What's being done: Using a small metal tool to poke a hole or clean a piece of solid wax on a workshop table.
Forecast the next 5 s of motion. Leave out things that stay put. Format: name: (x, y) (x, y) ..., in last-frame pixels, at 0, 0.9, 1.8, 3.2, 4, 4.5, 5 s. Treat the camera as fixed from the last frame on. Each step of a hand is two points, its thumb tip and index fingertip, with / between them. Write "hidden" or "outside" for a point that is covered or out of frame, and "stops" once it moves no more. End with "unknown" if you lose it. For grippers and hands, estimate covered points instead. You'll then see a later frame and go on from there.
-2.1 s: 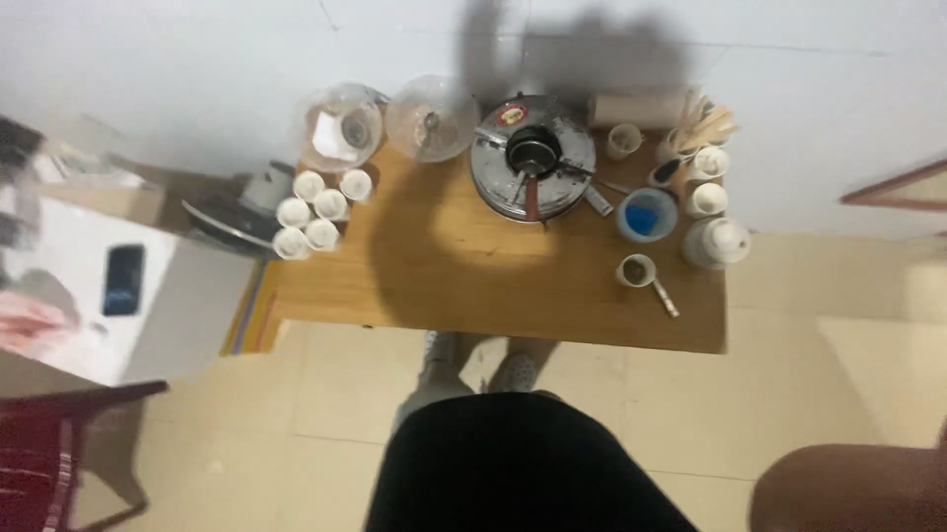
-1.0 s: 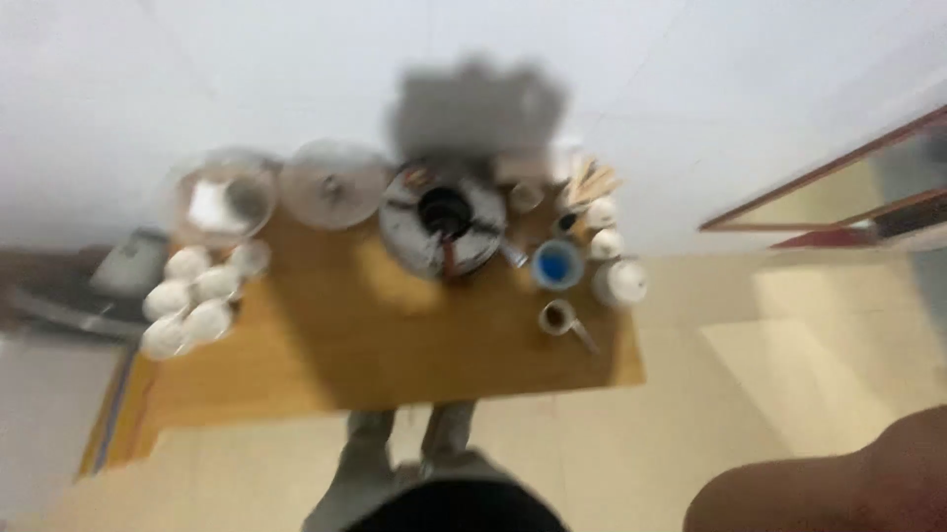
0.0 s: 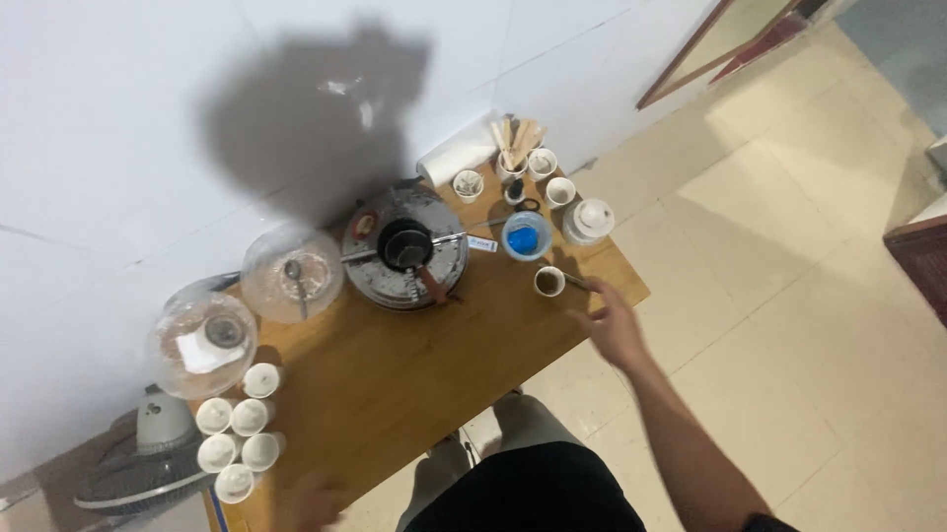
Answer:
paper cup with brown residue: (549, 281) (563, 272) (589, 259) stops
small metal pot with wooden handle: (405, 247) (405, 247) (405, 247) (412, 226) (380, 275) (355, 302) (371, 313)
left hand: (360, 481)/(371, 486) (459, 478)/(457, 471) (418, 489)/(417, 477) (351, 462)/(357, 456) (413, 330)/(415, 326) (377, 363)/(385, 359) (369, 384)/(376, 377)
right hand: (568, 312)/(582, 276) (561, 282)/(572, 257) (598, 291)/(611, 291) (437, 294)/(437, 292) (419, 344)/(418, 329) (385, 388)/(382, 373) (437, 389)/(435, 385)

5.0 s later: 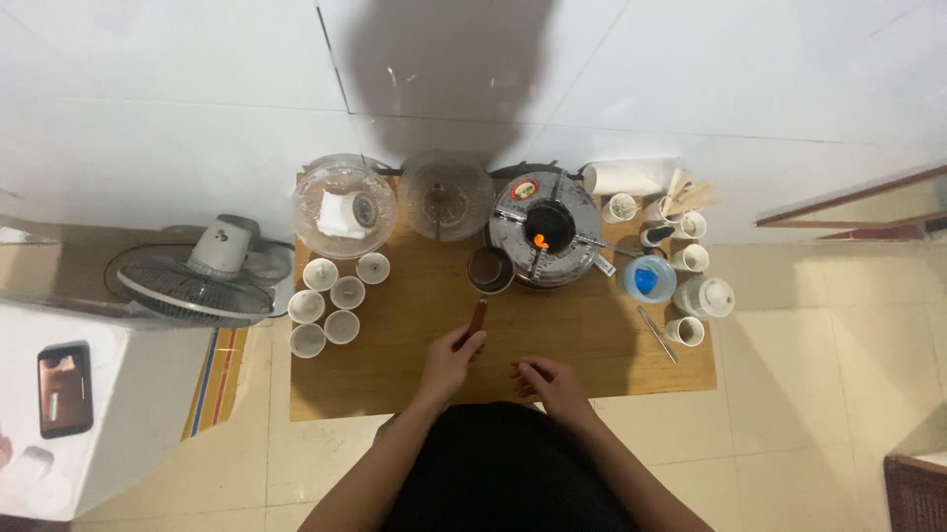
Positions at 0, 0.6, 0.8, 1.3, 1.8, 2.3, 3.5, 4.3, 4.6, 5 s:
small metal pot with wooden handle: (490, 270) (461, 288) (459, 287) (460, 287) (459, 287) (460, 279) (434, 272) (463, 273) stops
left hand: (486, 329)/(481, 327) (463, 339)/(455, 339) (460, 341)/(456, 340) (459, 339)/(453, 341) (460, 339)/(457, 341) (459, 331)/(459, 334) (434, 326)/(437, 328) (455, 325)/(454, 323) (456, 319)/(454, 319) (452, 323)/(437, 312)
right hand: (521, 365)/(515, 361) (522, 380)/(518, 380) (521, 381)/(517, 378) (520, 382)/(515, 379) (520, 379)/(514, 377) (521, 378)/(516, 379) (532, 390)/(526, 390) (529, 391)/(525, 390) stops

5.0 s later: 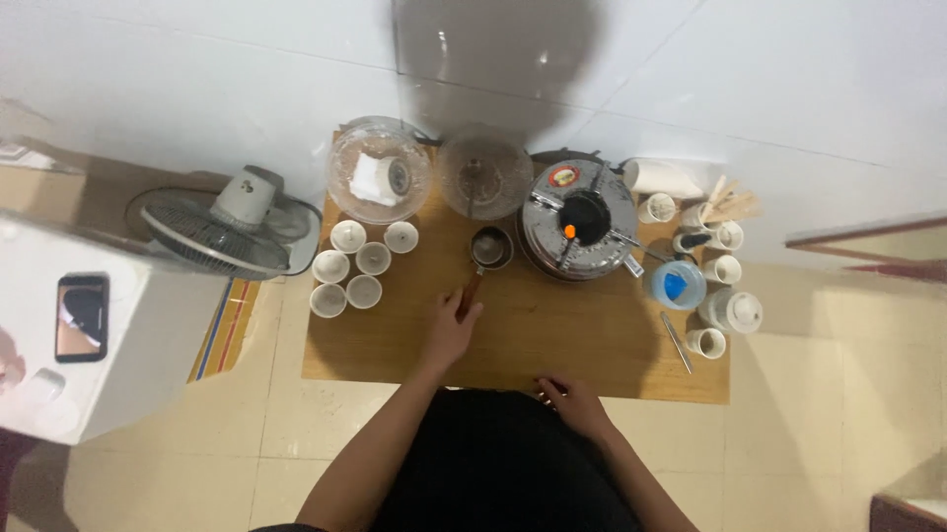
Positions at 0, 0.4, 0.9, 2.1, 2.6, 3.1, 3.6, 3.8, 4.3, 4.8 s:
clear plastic bowl: (485, 173) (485, 173) (485, 173) (489, 173) (493, 170) (496, 257) (542, 355) (549, 352) stops
metal spoon: (472, 185) (472, 185) (472, 185) (474, 184) (478, 182) (477, 259) (532, 354) (545, 351) (544, 349) (514, 301)
left hand: (478, 303)/(463, 290) (451, 308)/(440, 286) (372, 207)/(354, 173) (452, 197)/(462, 213) (454, 202)/(463, 228) (448, 282)/(444, 302) (507, 358)/(502, 375) (516, 354)/(510, 368) (532, 369)/(519, 363) (456, 353)/(455, 343)
right hand: (542, 382)/(533, 381) (532, 380)/(523, 380) (537, 403)/(528, 404) (547, 410)/(539, 410) (550, 411)/(541, 411) (554, 410)/(545, 408) (545, 391)/(541, 381) (544, 376)/(534, 365) (540, 373)/(535, 371) (526, 318)/(521, 315)

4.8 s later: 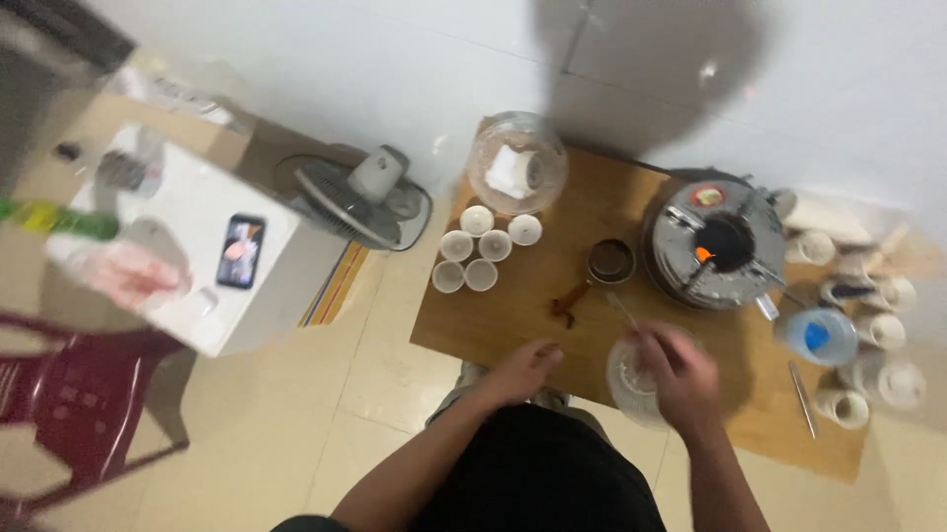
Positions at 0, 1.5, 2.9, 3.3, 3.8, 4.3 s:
metal spoon: (624, 313) (530, 192) hidden hidden hidden (550, 199)
white wax block: (507, 170) (512, 156) (513, 150) (577, 226) (690, 402) (686, 395)
left hand: (560, 353)/(557, 343) (511, 170)/(494, 162) (499, 141)/(500, 170) (573, 240)/(563, 227) (693, 408)/(669, 379) (696, 403)/(669, 384)
right hand: (644, 332)/(636, 328) (530, 214)/(536, 202) (562, 231)/(576, 216) (590, 303)/(615, 277) (710, 423)/(701, 407) (822, 428)/(822, 406)

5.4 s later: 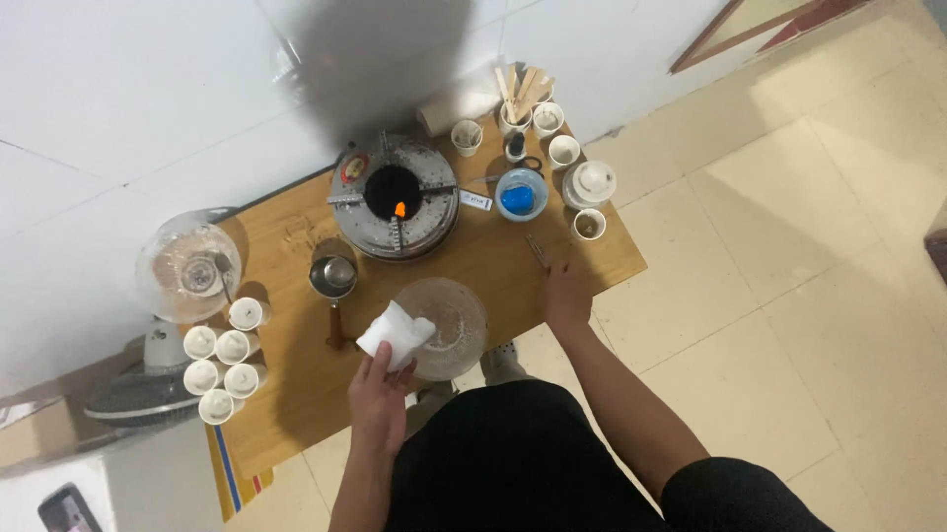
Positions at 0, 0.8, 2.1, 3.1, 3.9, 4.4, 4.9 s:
paper cup with brown residue: (589, 225) (589, 225) (580, 222) (557, 206) (553, 193) stops
thin metal tool: (539, 254) (556, 283) (587, 261) (571, 244) (556, 239) (560, 197) (545, 199)
white wax block: (395, 335) (417, 321) (447, 338) (437, 344) (433, 346) (431, 353) (430, 368)
left hand: (383, 345)/(386, 332) (406, 330)/(410, 320) (439, 347)/(437, 340) (426, 355)/(427, 348) (426, 358)/(423, 349) (423, 365)/(419, 356) (424, 382)/(422, 367)
right hand: (557, 273)/(557, 282) (571, 295)/(577, 308) (600, 268)/(592, 272) (583, 248)/(578, 262) (566, 239)/(560, 253) (553, 207)/(553, 214) (527, 199)/(526, 219)

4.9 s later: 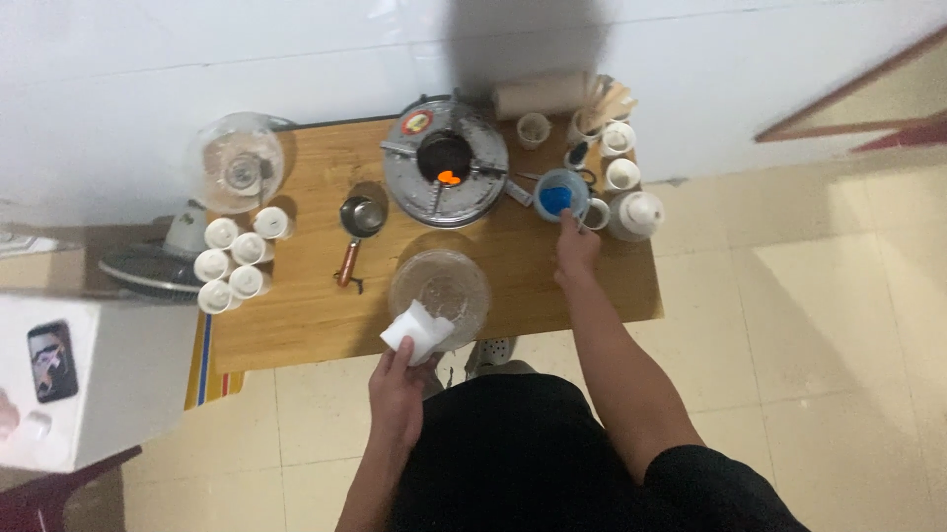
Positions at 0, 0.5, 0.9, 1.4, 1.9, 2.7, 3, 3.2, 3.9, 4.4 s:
thin metal tool: (584, 217) (577, 258) (411, 242) (573, 273) (582, 295) hidden hidden hidden hidden (252, 349)
white wax block: (417, 331) (408, 337) (405, 332) (374, 322) (391, 318) (406, 331) (405, 328) (405, 325) (413, 309) (413, 303)
plastic tub with blue wax: (559, 195) (545, 252) (386, 255) (548, 263) (556, 274) stops
white lighter: (518, 194) (518, 194) (518, 194) (518, 194) (518, 194) (518, 194) (513, 197) (517, 199) (246, 338) (222, 325)
left hand: (407, 341)/(411, 328) (400, 341)/(405, 335) (395, 334)/(402, 334) (363, 322)/(375, 323) (376, 325)/(387, 318) (395, 339)/(402, 326) (393, 336)/(400, 325) (395, 332)/(403, 320) (411, 314)/(409, 311) (401, 310)/(410, 303)
right hand: (567, 209)/(559, 228) (551, 268)/(556, 291) (404, 262)/(424, 289) (557, 284)/(556, 302) (571, 280)/(576, 318) (535, 207)/(526, 187) (549, 213)/(532, 200) (546, 202)/(523, 191) (261, 346)/(287, 348) (278, 353)/(295, 347)

